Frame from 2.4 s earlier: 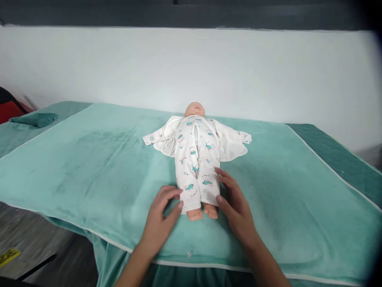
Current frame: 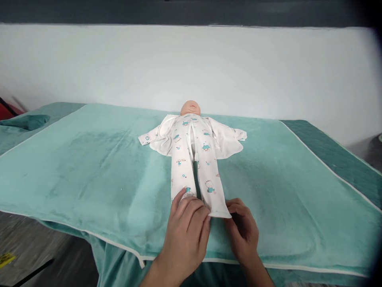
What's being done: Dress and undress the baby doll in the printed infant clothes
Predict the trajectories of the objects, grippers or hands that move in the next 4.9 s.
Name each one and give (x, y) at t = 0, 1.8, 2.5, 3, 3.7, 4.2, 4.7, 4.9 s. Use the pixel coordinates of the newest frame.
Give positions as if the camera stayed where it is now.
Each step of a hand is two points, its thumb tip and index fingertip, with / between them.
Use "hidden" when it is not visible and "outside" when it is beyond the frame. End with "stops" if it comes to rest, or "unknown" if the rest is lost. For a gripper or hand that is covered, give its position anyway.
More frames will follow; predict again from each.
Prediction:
white printed baby pants: (195, 163) (193, 162) (190, 169) stops
left hand: (204, 219)/(213, 216) (183, 157)/(184, 150) (171, 161)/(171, 169) (150, 155)/(156, 156) (152, 153)/(156, 152) (151, 153)/(155, 152) (151, 153)/(155, 152) (152, 152)/(153, 147)
right hand: (226, 215)/(226, 216) (206, 160)/(201, 156) (212, 165)/(203, 167) (231, 146)/(238, 144) (199, 149)/(188, 141) (215, 160)/(214, 156) (225, 163)/(220, 163) (220, 139)/(217, 132)

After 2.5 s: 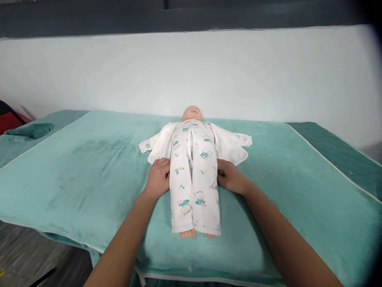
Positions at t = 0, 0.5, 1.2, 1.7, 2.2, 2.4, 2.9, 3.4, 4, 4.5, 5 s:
left hand: (172, 170)/(173, 178) (151, 164)/(157, 164) (153, 161)/(157, 160) (152, 161)/(156, 160) (152, 161)/(156, 160) (153, 160)/(154, 155) (156, 153)/(151, 150) (177, 128)/(179, 131) (189, 160)/(188, 162) (175, 158)/(175, 169) (186, 117)/(188, 120)
right hand: (216, 174)/(206, 176) (236, 152)/(243, 150) (202, 158)/(190, 149) (219, 168)/(218, 164) (229, 172)/(225, 172) (224, 147)/(220, 139) (192, 132)/(194, 123) (193, 130)/(194, 121) (203, 125)/(200, 122) (200, 126)/(197, 123) (193, 122)/(197, 125)

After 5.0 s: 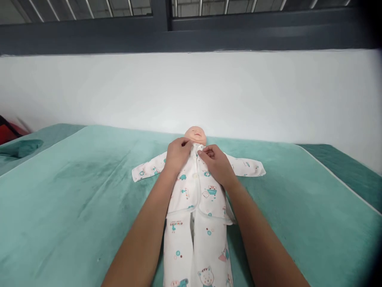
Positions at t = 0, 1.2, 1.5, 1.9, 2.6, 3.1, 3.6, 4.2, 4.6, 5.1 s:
left hand: (190, 143)/(193, 147) (196, 142)/(195, 143) (197, 142)/(194, 143) (196, 142)/(194, 142) (198, 143)/(194, 141) (195, 145)/(192, 141) (191, 151)/(192, 151) (196, 159)/(195, 161) (199, 158)/(198, 160) (199, 157)/(198, 157)
right hand: (200, 152)/(204, 154) (198, 143)/(198, 146) (198, 143)/(198, 145) (197, 143)/(198, 145) (192, 152)/(195, 145) (190, 154)/(193, 142) (192, 159)/(201, 162) (201, 160)/(203, 162) (201, 159)/(201, 162) (202, 162)/(199, 160)

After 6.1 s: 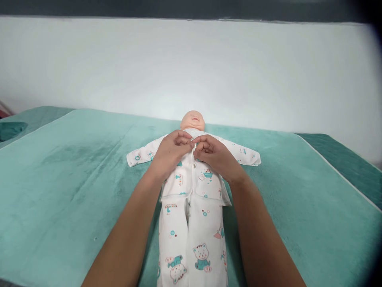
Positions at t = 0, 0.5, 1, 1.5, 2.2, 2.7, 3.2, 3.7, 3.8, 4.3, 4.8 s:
left hand: (195, 146)/(193, 139) (194, 150)/(191, 143) (192, 141)/(190, 149) (194, 161)/(189, 168) (194, 159)/(191, 161) (195, 159)/(192, 158) (195, 161)/(192, 157) (195, 164)/(189, 160) (196, 164)/(189, 160) (198, 165)/(189, 161) (193, 168)/(186, 162)
right hand: (195, 152)/(192, 143) (194, 154)/(191, 143) (193, 152)/(203, 160) (199, 169)/(206, 174) (195, 156)/(202, 164) (195, 155)/(201, 163) (196, 154)/(200, 167) (194, 169)/(196, 165) (194, 170)/(197, 165) (191, 172)/(195, 163) (193, 165)/(196, 162)

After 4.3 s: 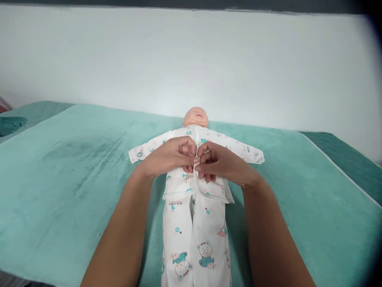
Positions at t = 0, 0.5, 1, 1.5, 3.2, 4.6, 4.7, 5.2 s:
left hand: (203, 162)/(194, 157) (198, 165)/(191, 159) (195, 157)/(193, 159) (180, 130)/(178, 133) (194, 136)/(199, 128) stops
right hand: (196, 169)/(199, 160) (198, 162)/(200, 159) (212, 141)/(213, 144) (196, 152)/(193, 135) unknown

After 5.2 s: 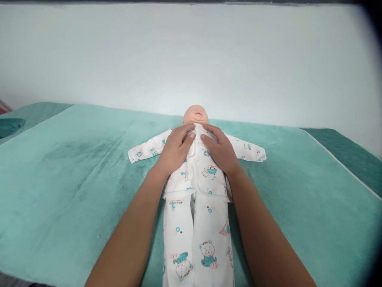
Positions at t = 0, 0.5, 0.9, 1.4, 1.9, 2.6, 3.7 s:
left hand: (194, 134)/(198, 125) (180, 134)/(184, 128) (148, 157)/(144, 142) (129, 153)/(132, 138) (128, 154)/(129, 142) (135, 173)/(125, 161) (135, 174)/(131, 166)
right hand: (203, 136)/(202, 126) (209, 135)/(205, 128) (233, 149)/(235, 139) (261, 156)/(260, 151) (263, 160)/(261, 153) outside outside

